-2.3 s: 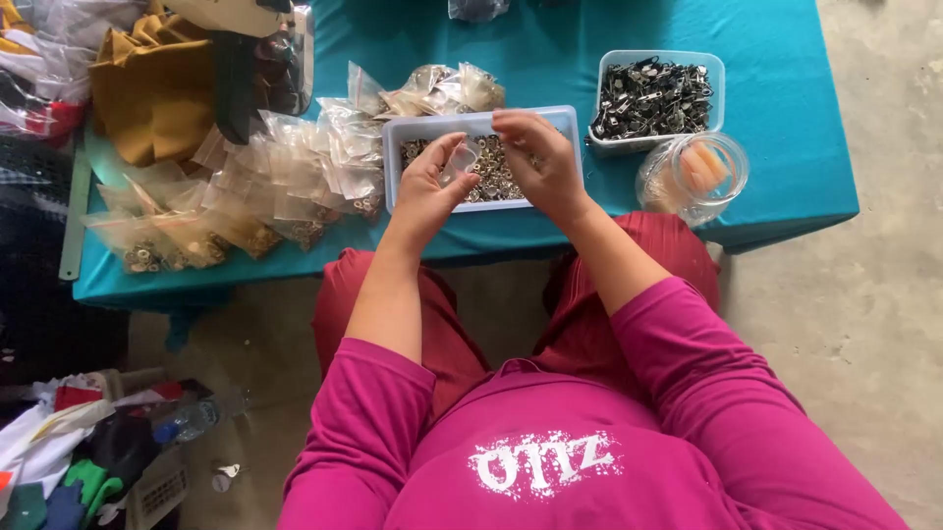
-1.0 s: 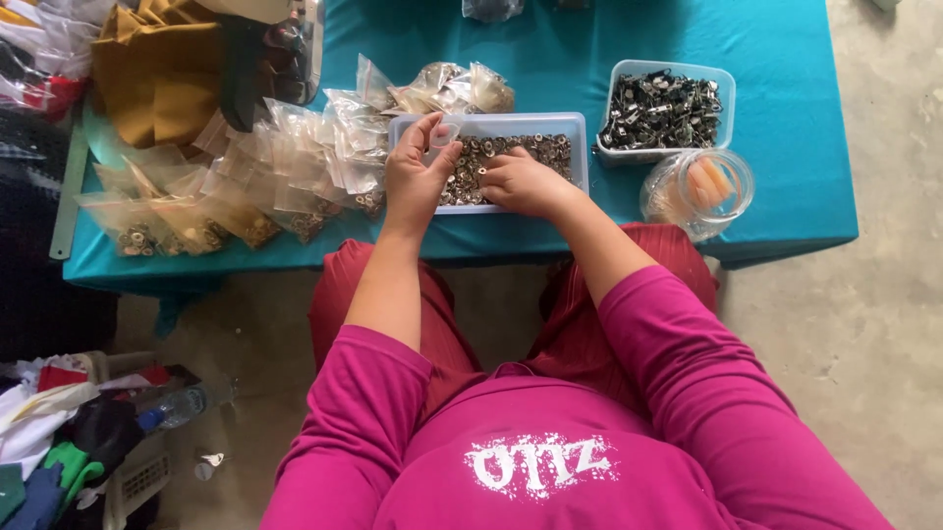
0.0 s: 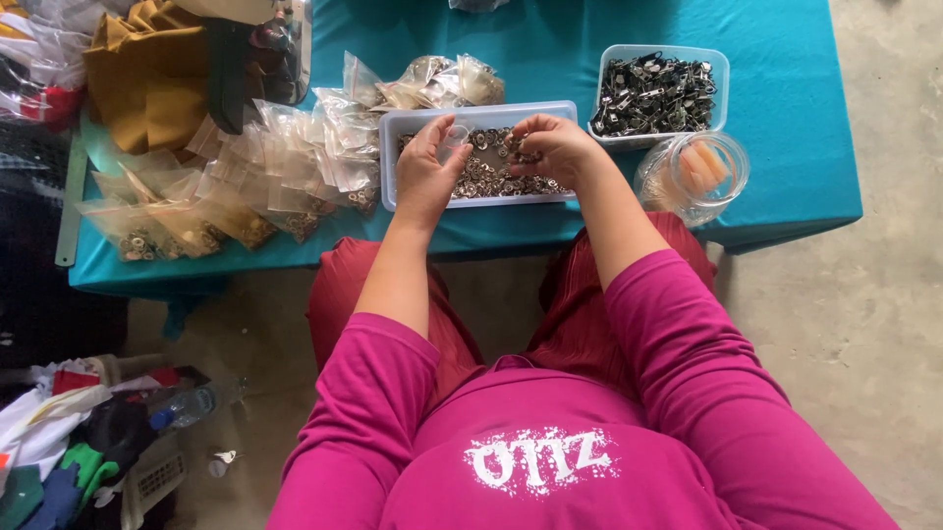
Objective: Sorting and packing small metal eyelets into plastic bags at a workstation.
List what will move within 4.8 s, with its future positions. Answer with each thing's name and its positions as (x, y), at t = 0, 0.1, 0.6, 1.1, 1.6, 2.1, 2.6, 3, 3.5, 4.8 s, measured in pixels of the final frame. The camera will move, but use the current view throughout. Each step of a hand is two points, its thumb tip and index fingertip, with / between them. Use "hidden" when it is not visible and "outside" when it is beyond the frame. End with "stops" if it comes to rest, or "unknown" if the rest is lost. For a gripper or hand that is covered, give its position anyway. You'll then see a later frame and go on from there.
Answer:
small clear zip bag: (454, 140) (452, 139) (456, 141) (459, 145) (459, 141) (459, 140) (461, 145) (458, 148) (464, 147) (484, 157)
left hand: (472, 147)/(456, 116) (469, 148)/(454, 117) (473, 153)/(461, 120) (476, 152)/(463, 121) (475, 151)/(462, 119) (475, 149)/(460, 118) (478, 157)/(464, 124) (471, 162)/(459, 125) (476, 162)/(465, 124) (493, 174)/(484, 137)
right hand: (522, 151)/(514, 133) (517, 147)/(509, 131) (513, 140)/(510, 123) (500, 142)/(485, 145) (513, 159)/(507, 163) (512, 189)/(509, 171) (511, 174)/(500, 167) (512, 141)/(505, 129) (521, 149)/(509, 118) (518, 146)/(514, 122)

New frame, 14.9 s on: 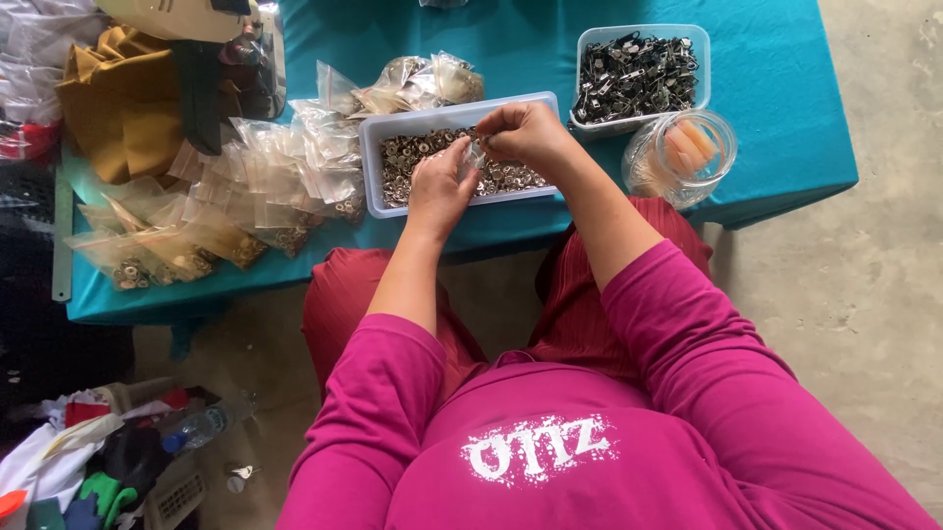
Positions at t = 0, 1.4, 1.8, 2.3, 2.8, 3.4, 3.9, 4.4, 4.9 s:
small clear zip bag: (470, 158) (470, 156) (471, 154) (472, 153) (469, 153) (459, 146) stops
left hand: (479, 172)/(469, 138) (480, 167)/(470, 133) (479, 167)/(469, 133) (480, 166)/(469, 132) (477, 165)/(465, 129) (474, 153)/(457, 119) (478, 153)/(461, 118) (472, 152)/(455, 118) (475, 160)/(456, 119)
right hand: (492, 143)/(477, 126) (490, 139)/(467, 122) (494, 133)/(469, 120) (494, 137)/(463, 113) (500, 107)/(454, 97) (503, 121)/(490, 112) (502, 179)/(483, 169) (508, 161)/(495, 160) (508, 132)/(477, 125)

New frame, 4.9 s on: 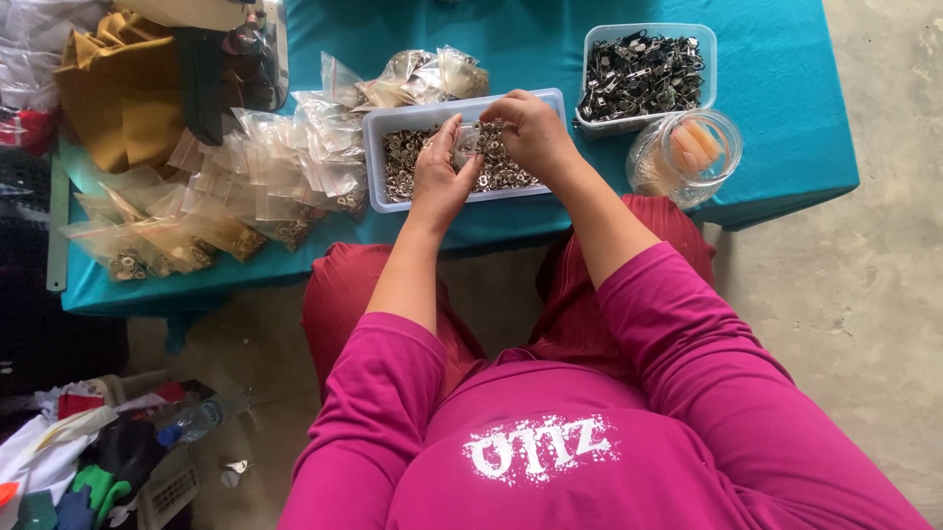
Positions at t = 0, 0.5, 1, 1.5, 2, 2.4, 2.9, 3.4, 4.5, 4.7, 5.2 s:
few metal eyelets: hidden hidden hidden (504, 131) (503, 127) (494, 126) (488, 129) (488, 128) (482, 127) (483, 127) hidden
right hand: (512, 129)/(481, 121) (497, 181)/(479, 159) (508, 168)/(496, 165) (506, 135)/(501, 120) (506, 121)/(499, 110) (499, 125)/(493, 112) (490, 127)/(483, 114) stops

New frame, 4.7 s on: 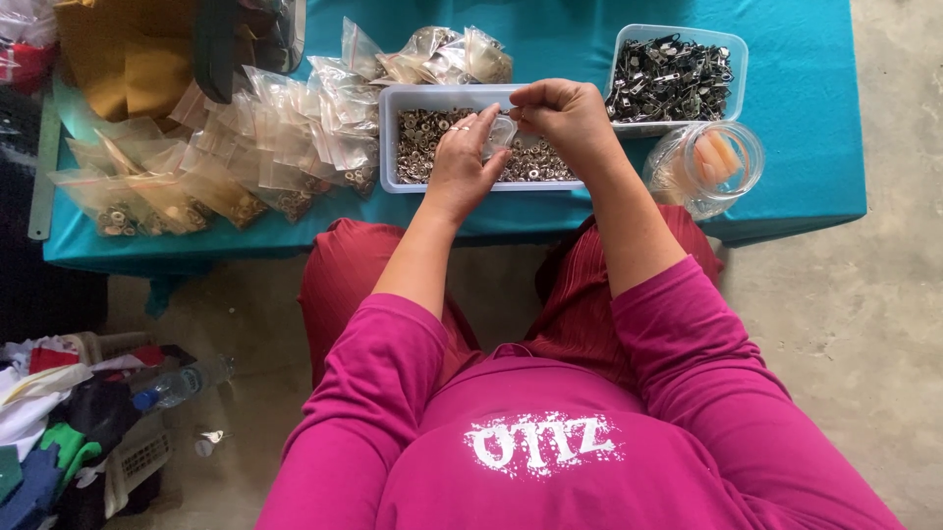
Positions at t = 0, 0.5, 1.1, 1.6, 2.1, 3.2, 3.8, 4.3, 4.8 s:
small clear zip bag: (500, 134) (500, 133) (499, 134) (488, 123) (501, 122) (507, 67) stops
left hand: (507, 153)/(497, 106) (507, 153)/(497, 106) (506, 154)/(498, 105) (475, 114)/(471, 84) (514, 147)/(513, 97) (476, 121)/(470, 95) (481, 122)/(475, 95) (485, 130)/(480, 103) (489, 129)/(484, 101)
right hand: (517, 109)/(511, 99) (512, 112)/(509, 99) (515, 113)/(508, 106) (513, 105)/(504, 86) (508, 110)/(515, 114) (506, 67)/(510, 56) (746, 124)/(749, 121) (709, 168)/(712, 179) (791, 150)/(783, 152)

